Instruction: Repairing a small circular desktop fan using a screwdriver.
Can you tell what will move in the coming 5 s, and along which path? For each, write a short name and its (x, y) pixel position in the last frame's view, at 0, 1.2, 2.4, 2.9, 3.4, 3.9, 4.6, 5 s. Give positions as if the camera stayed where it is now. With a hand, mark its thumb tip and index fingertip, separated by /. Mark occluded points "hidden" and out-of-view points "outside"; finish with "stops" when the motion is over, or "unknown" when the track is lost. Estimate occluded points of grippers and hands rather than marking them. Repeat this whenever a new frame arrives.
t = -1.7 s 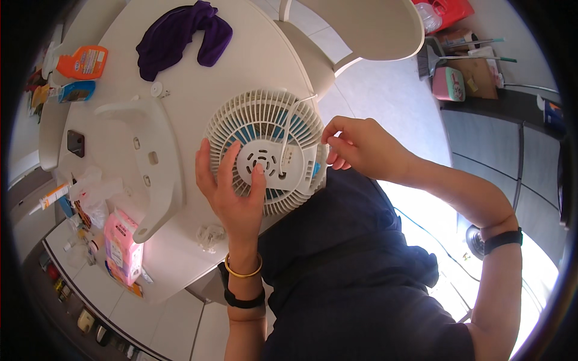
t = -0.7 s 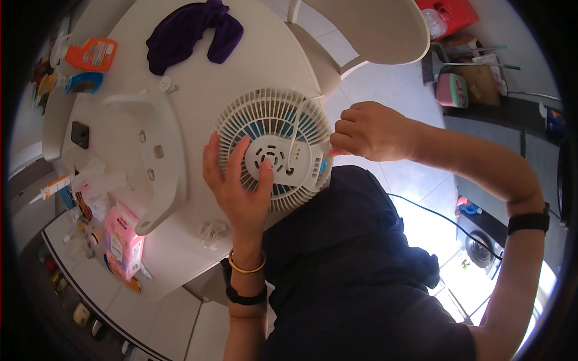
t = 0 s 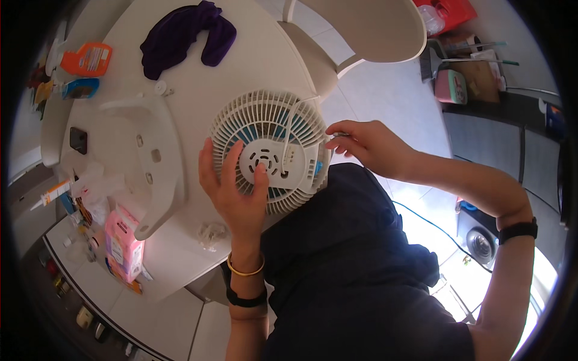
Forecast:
right hand: (338, 142)/(331, 138) (340, 149)/(335, 138) (338, 140)/(346, 158) (330, 132)/(338, 146) (327, 142)/(327, 140) (335, 155)/(343, 142) (333, 127)/(341, 161) (359, 134)/(338, 146)

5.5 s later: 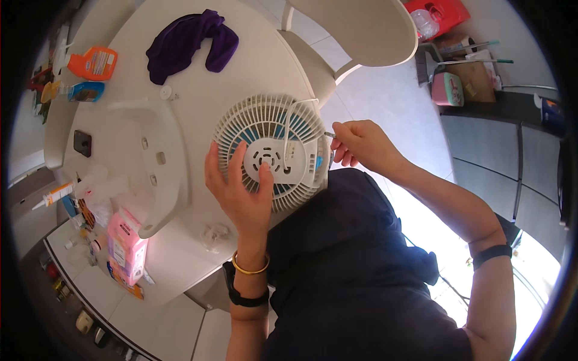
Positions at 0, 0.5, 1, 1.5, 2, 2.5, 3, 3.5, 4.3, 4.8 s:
small white round fan with blue blades: (271, 153) (271, 154) (271, 154) (271, 153) (270, 153) (240, 137) stops
small metal screwdriver: (331, 134) (328, 137) (329, 136) (327, 132) (325, 129) (272, 92) (323, 88) (354, 135) (318, 200) (327, 186)
tiny metal screw: hidden hidden hidden hidden hidden hidden hidden hidden (274, 187) (306, 179)
right hand: (334, 125)/(336, 150) (338, 146)/(341, 138) (338, 143)/(352, 135) (324, 137)/(350, 165) (326, 133)/(343, 149) (279, 86)/(298, 94) (343, 98)/(329, 101) (371, 144)/(352, 144) (333, 211)/(308, 191) (344, 199)/(320, 178)

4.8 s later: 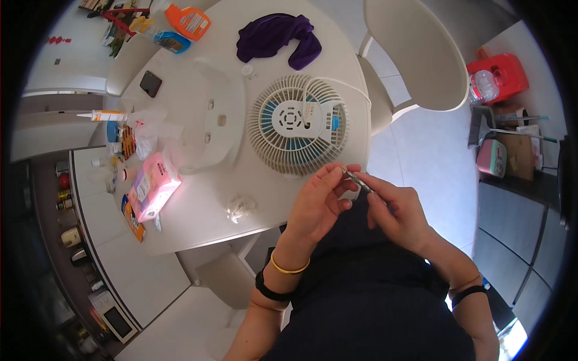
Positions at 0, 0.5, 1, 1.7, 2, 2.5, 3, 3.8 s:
small metal screwdriver: (359, 182) (379, 185) (354, 166) (439, 203) (415, 244) (423, 242) (456, 245) (430, 283)
tiny metal screw: (344, 171) (364, 172) hidden hidden hidden hidden hidden hidden
left hand: (331, 170)/(344, 165) (353, 175)/(361, 173) (316, 182)/(319, 180) (378, 225)/(378, 224) (363, 240)/(360, 236) (387, 210)/(382, 207) (446, 147)/(440, 152) (423, 126)/(421, 123)
right hand: (370, 198)/(356, 174) (383, 200)/(371, 175) (360, 177)/(348, 167) (439, 206)/(433, 205) (415, 247)/(410, 245) (421, 244)/(417, 243) (455, 247)/(451, 247) (431, 284)/(428, 285)

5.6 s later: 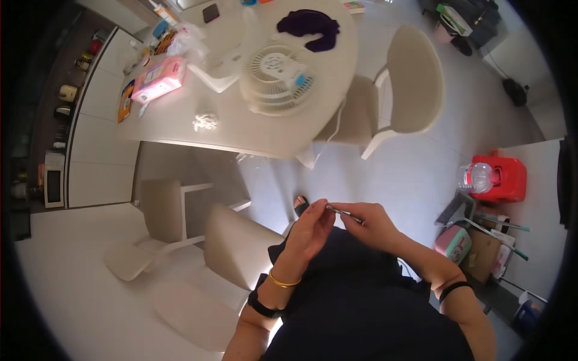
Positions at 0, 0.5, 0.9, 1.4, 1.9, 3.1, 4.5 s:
small white round fan with blue blades: (277, 81) (277, 81) (277, 81) (277, 81) (280, 87) (277, 99) (277, 99)
small metal screwdriver: (345, 214) (310, 155) (302, 136) (309, 125) (305, 132) (305, 142) (304, 136)
tiny metal screw: (327, 206) (295, 147) (292, 129) (304, 116) (300, 122) hidden hidden
left hand: (321, 205)/(325, 203) (285, 147)/(292, 145) (283, 124)/(292, 126) (253, 89)/(252, 85) (280, 76)/(283, 55) (276, 94)/(273, 67) (275, 89)/(273, 65)
right hand: (344, 218)/(335, 204) (308, 161)/(300, 141) (296, 139)/(294, 121) (305, 122)/(307, 121) (302, 129)/(303, 128) (304, 139)/(308, 146) (300, 134)/(309, 144)

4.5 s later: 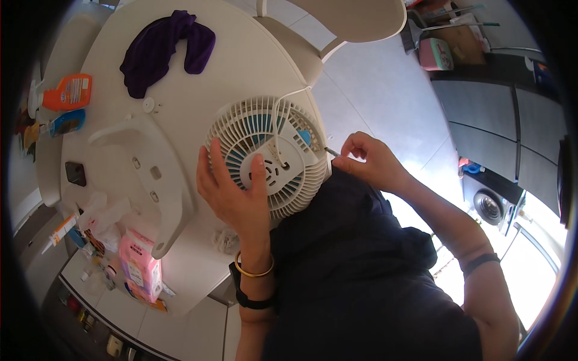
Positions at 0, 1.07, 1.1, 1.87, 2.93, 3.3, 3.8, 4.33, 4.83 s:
right hand: (335, 160)/(340, 150) (335, 165)/(331, 163) (336, 163)/(333, 159) (339, 157)/(334, 149) (336, 142)/(336, 147) (338, 149)/(336, 155) (340, 152)/(335, 148) (336, 165)/(327, 152) (333, 143)/(349, 156)

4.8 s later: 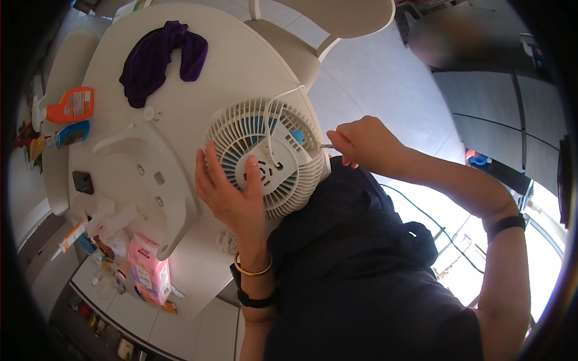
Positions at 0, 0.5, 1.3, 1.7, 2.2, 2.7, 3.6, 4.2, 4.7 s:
right hand: (329, 140)/(347, 152) (334, 136)/(330, 159) (340, 155)/(329, 154) (343, 151)/(335, 149) (347, 159)/(337, 155) (345, 157)/(336, 154) (333, 156)/(324, 156) (334, 158)/(353, 151) (321, 154)/(337, 179)

